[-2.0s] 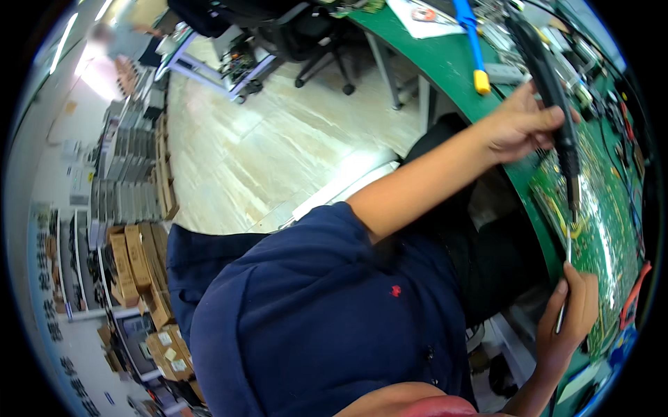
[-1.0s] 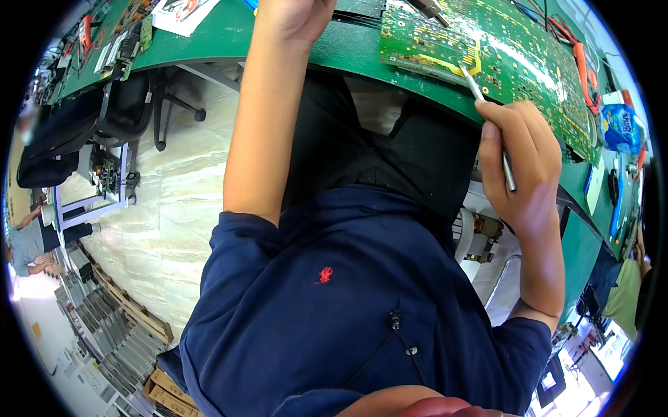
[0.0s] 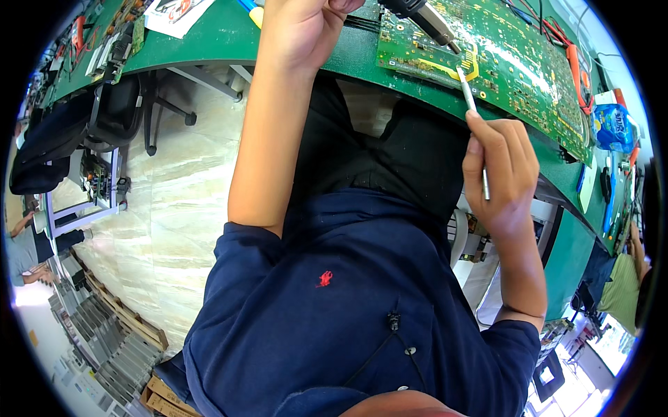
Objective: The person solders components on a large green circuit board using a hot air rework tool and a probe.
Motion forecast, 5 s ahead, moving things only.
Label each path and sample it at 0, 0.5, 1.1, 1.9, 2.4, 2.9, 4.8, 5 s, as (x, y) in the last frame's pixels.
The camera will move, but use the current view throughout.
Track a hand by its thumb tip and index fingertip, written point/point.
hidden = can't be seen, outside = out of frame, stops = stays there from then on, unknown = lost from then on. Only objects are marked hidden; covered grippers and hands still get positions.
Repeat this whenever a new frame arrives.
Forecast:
black hot air rework gun: (402, 5) (403, 1) (402, 4) outside (396, 12) (397, 14) (336, 0) (339, 5)
silver craft knife probe: (477, 129) (487, 124) (472, 127) (495, 123) (477, 127) (477, 128) (463, 44) (480, 36)
right hand: (477, 137)/(473, 115) (482, 129)/(481, 108) (469, 133)/(469, 111) (495, 121)/(490, 108) (471, 134)/(473, 112) (472, 133)/(470, 109) outside/(472, 24) outside/(479, 24)

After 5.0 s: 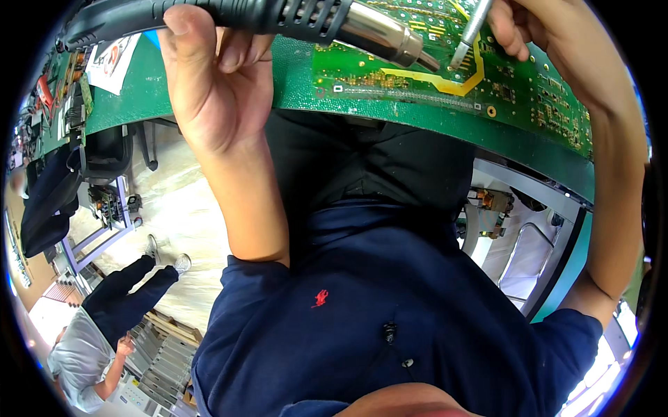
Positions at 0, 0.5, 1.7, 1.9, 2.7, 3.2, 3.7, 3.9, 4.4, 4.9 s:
black hot air rework gun: (250, 14) (257, 16) (266, 17) (264, 17) (262, 18) (256, 16) (265, 18) (263, 18) (269, 16) (297, 21)
silver craft knife probe: (482, 10) (472, 8) (468, 11) (465, 9) outside (469, 1) (520, 16) (526, 29) (514, 21) (519, 16)
left hand: (147, 22)/outside (144, 22)/outside (135, 47)/outside (137, 44)/outside (133, 50)/outside (142, 59)/outside (144, 45)/outside (132, 36)/outside (144, 47)/outside (138, 35)/outside
right hand: outside outside outside outside outside outside outside/(502, 14) (538, 6)/(515, 22) outside/(501, 19) outside/(502, 14)

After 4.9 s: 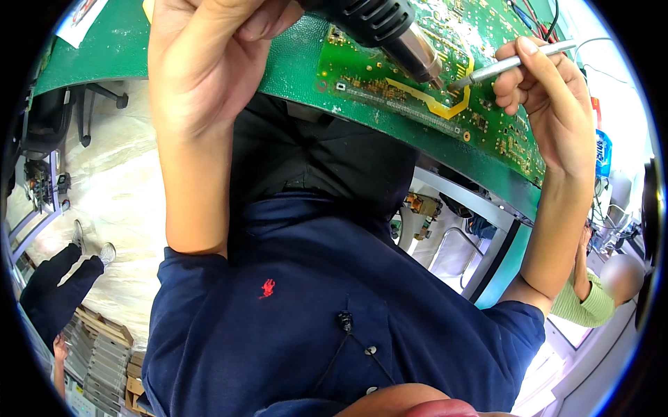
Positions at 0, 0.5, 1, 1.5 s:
black hot air rework gun: (329, 5) outside outside (321, 6)
silver craft knife probe: (511, 63) (513, 70) (522, 98) (521, 114)
right hand: (527, 44)/(496, 55) (532, 55)/(498, 61) (539, 91)/(510, 81) (530, 110)/(506, 93)

